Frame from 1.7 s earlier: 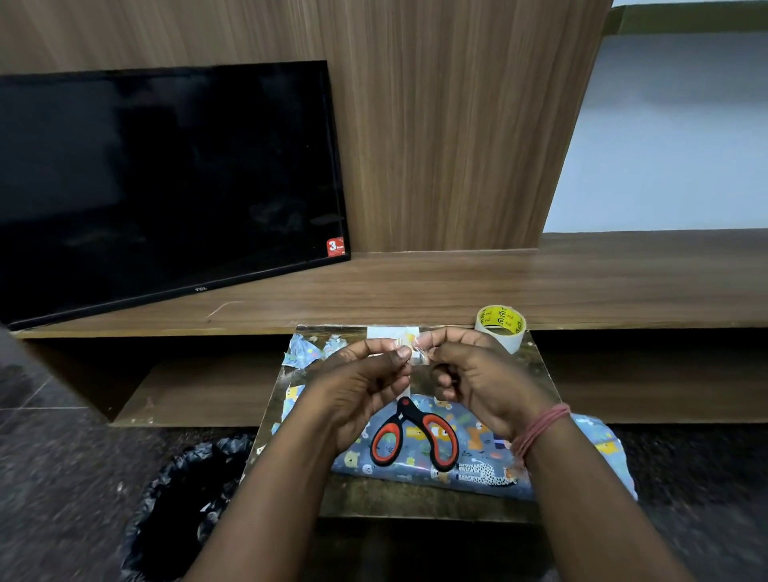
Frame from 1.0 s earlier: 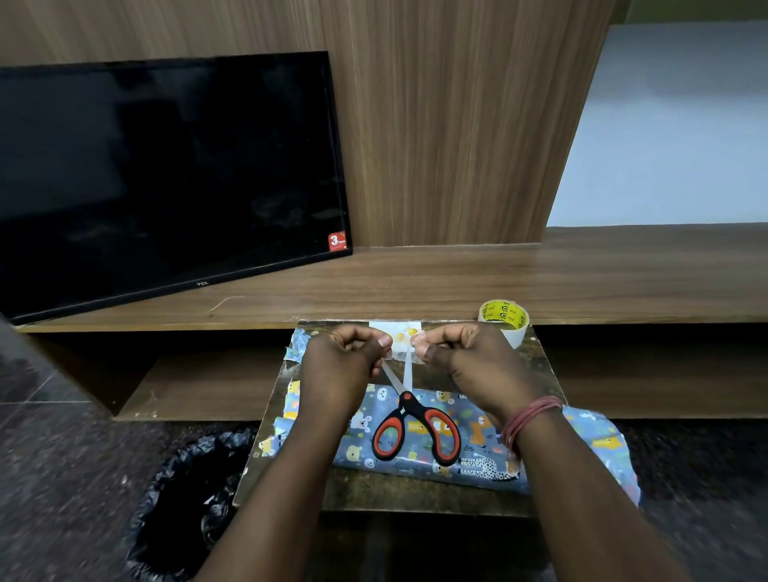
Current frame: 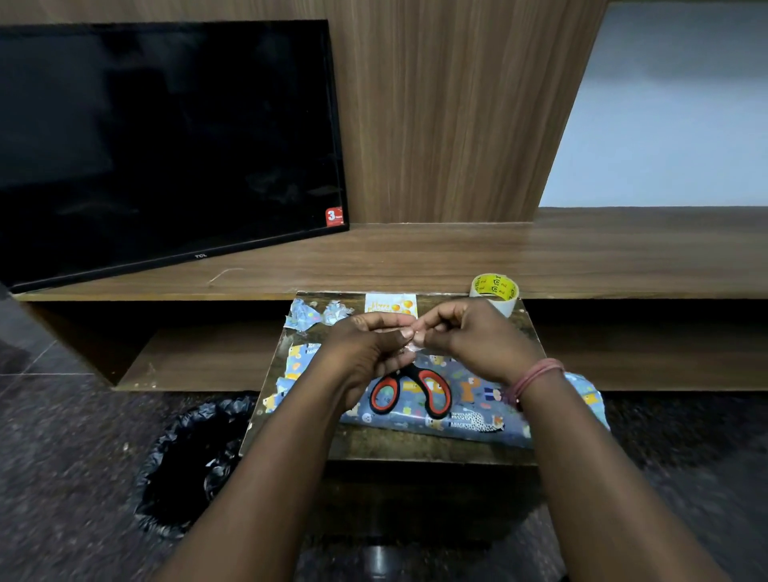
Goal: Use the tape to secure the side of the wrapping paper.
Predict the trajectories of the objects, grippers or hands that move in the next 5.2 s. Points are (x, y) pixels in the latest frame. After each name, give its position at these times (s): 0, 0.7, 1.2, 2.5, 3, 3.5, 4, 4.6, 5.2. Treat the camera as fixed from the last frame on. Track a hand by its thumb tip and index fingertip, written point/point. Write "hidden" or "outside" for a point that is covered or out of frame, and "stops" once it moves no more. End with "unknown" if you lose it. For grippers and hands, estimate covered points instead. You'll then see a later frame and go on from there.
small piece of clear tape: (413, 338) (546, 340) (525, 384) (513, 406) (519, 395) (520, 396) (519, 390) (518, 387) hidden
left hand: (412, 335)/(415, 329) (507, 430)/(506, 392) (488, 402)/(496, 414) (500, 404)/(488, 402) (496, 415)/(517, 412) (489, 428)/(505, 425) (500, 415)/(504, 412) (518, 428)/(505, 421) (517, 422)/(506, 401)
right hand: (418, 342)/(415, 337) (558, 340)/(551, 344) (531, 381)/(528, 388) (532, 414)/(521, 392) (536, 418)/(521, 367) (520, 412)/(522, 387) (523, 387)/(521, 383) (515, 387)/(523, 385) (535, 351)/(547, 370)

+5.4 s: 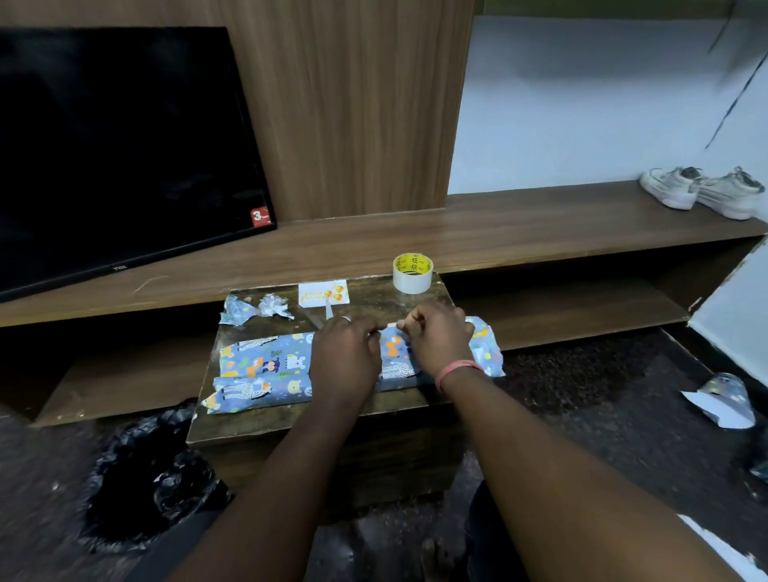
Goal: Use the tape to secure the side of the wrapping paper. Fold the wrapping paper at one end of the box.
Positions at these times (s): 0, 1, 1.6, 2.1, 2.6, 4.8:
box wrapped in blue patterned paper: (355, 362) (355, 362) (359, 355) (345, 316) (333, 250) hidden
red and black scissors: (330, 326) (339, 296) (360, 288) (366, 281) (377, 268) (377, 268)
left hand: (369, 339)/(378, 327) (326, 309)/(335, 306) (370, 345)/(351, 320) (374, 342)/(335, 282) (347, 306)/(295, 231) unknown
right hand: (409, 320)/(412, 333) (336, 321)/(342, 312) (367, 310)/(367, 310) (417, 260)/(411, 260) (399, 250)/(429, 224) unknown

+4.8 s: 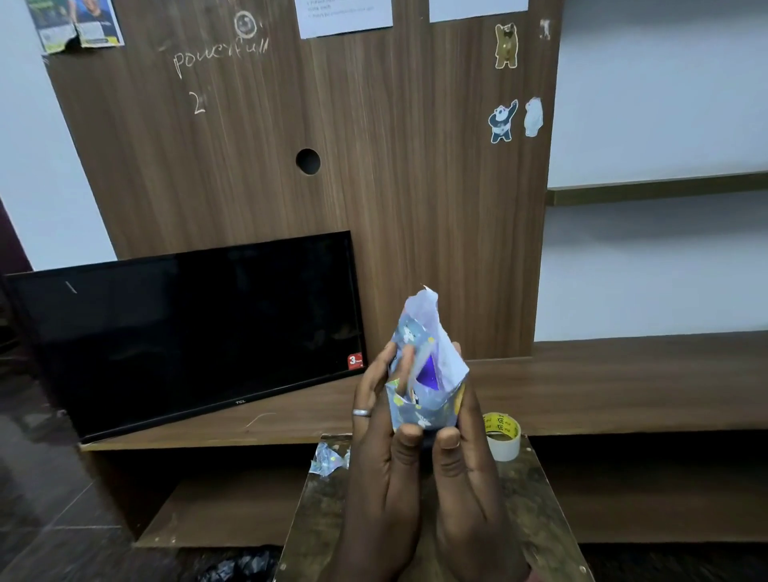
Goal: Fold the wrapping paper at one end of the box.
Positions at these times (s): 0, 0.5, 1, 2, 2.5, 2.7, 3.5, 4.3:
box wrapped in blue patterned paper: hidden hidden hidden (439, 416) (426, 430) (418, 439) (419, 412) (414, 414)

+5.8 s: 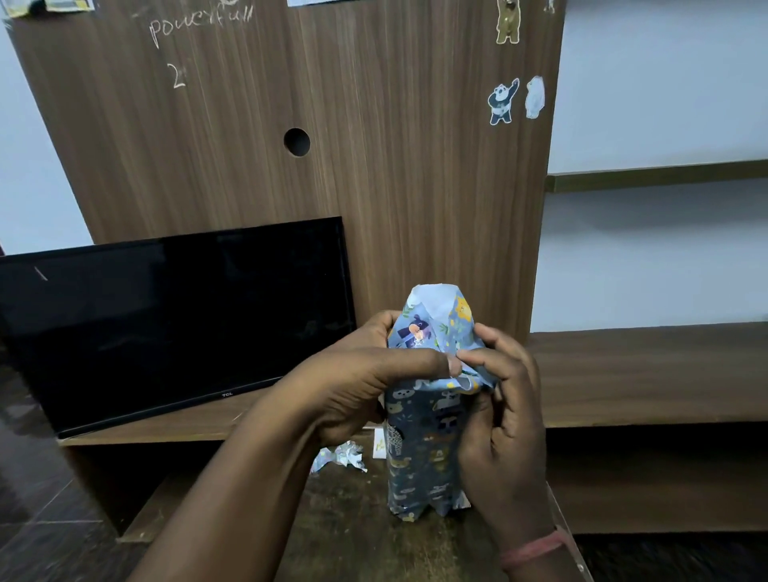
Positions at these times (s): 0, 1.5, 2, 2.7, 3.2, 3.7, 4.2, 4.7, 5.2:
box wrapped in blue patterned paper: (427, 415) (429, 392) (417, 419) (403, 430) (409, 416) (407, 414) (417, 417) (414, 408) (404, 413)
left hand: (457, 376)/(439, 335) (408, 369)/(401, 341) (394, 399)/(401, 383) (394, 400)/(395, 383) (390, 374)/(404, 377) (399, 379)/(406, 371) (388, 377)/(414, 375) (402, 384)/(355, 317) (392, 391)/(399, 377)
right hand: (476, 385)/(462, 351) (470, 374)/(436, 334) (454, 411)/(421, 383) (443, 400)/(422, 378) (426, 399)/(428, 391) (423, 385)/(421, 387) (426, 388)/(449, 359) (428, 386)/(449, 337) (426, 388)/(423, 355)

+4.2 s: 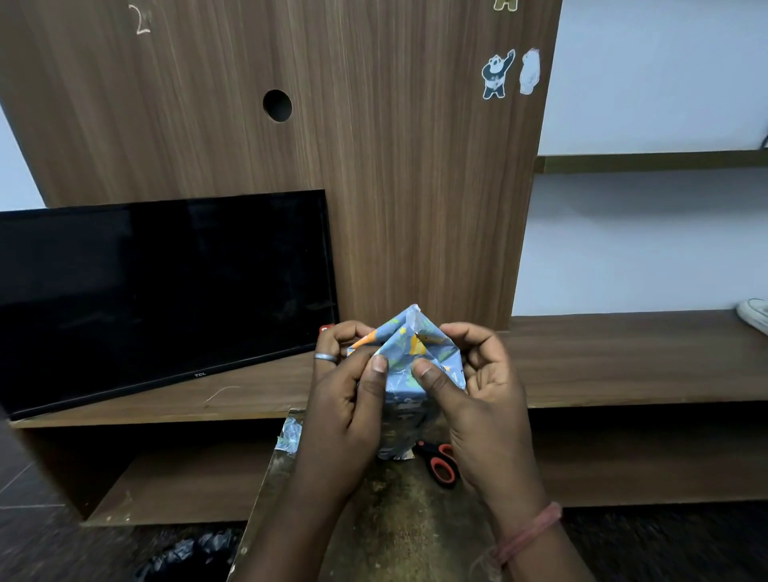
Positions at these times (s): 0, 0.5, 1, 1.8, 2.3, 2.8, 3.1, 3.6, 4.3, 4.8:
box wrapped in blue patterned paper: (406, 396) (403, 387) (392, 391) (390, 387) (391, 385) (380, 410) (382, 413) (384, 409) (388, 405) (383, 398)
left hand: (376, 353)/(403, 351) (390, 361)/(341, 290) (380, 368)/(387, 354) (362, 361)/(385, 361) (377, 362)/(384, 350) (384, 377)/(381, 344) (385, 366)/(391, 342) (392, 370)/(387, 344) (387, 362)/(387, 346) (380, 368)/(387, 352)
right hand: (416, 366)/(440, 335) (418, 363)/(441, 312) (415, 366)/(413, 330) (433, 370)/(401, 370) (418, 361)/(403, 326) (401, 394)/(386, 341) (406, 375)/(397, 340) (406, 371)/(390, 340) (405, 362)/(398, 350) (410, 362)/(391, 353)

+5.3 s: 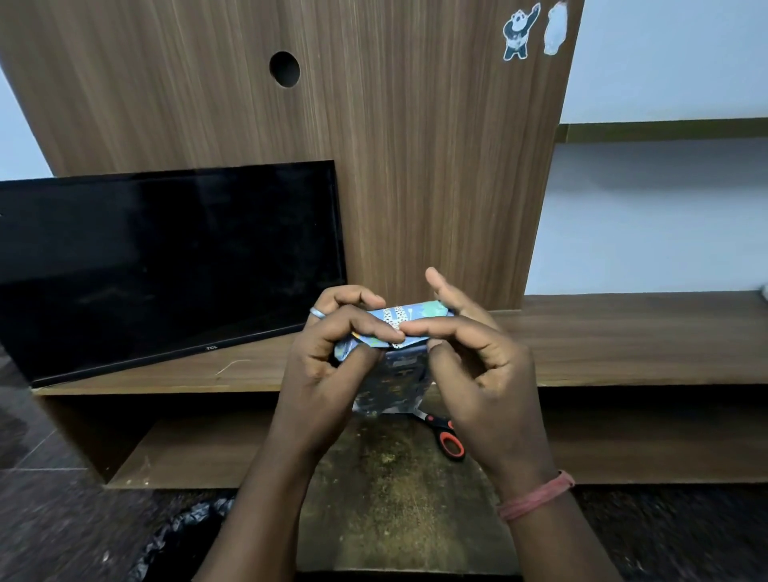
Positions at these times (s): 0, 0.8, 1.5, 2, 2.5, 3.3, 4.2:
box wrapped in blue patterned paper: (392, 359) (396, 347) (409, 344) (390, 338) (394, 349) (378, 327) (403, 362)
left hand: (378, 340)/(400, 337) (390, 331)/(362, 259) (416, 354)/(335, 273) (382, 366)/(374, 319) (380, 366)/(344, 311) (378, 425)/(330, 349) (386, 483)/(360, 421)
right hand: (435, 347)/(405, 331) (419, 346)/(441, 282) (436, 352)/(451, 277) (407, 350)/(430, 283) (408, 354)/(417, 311) (410, 416)/(413, 349) (418, 474)/(429, 416)

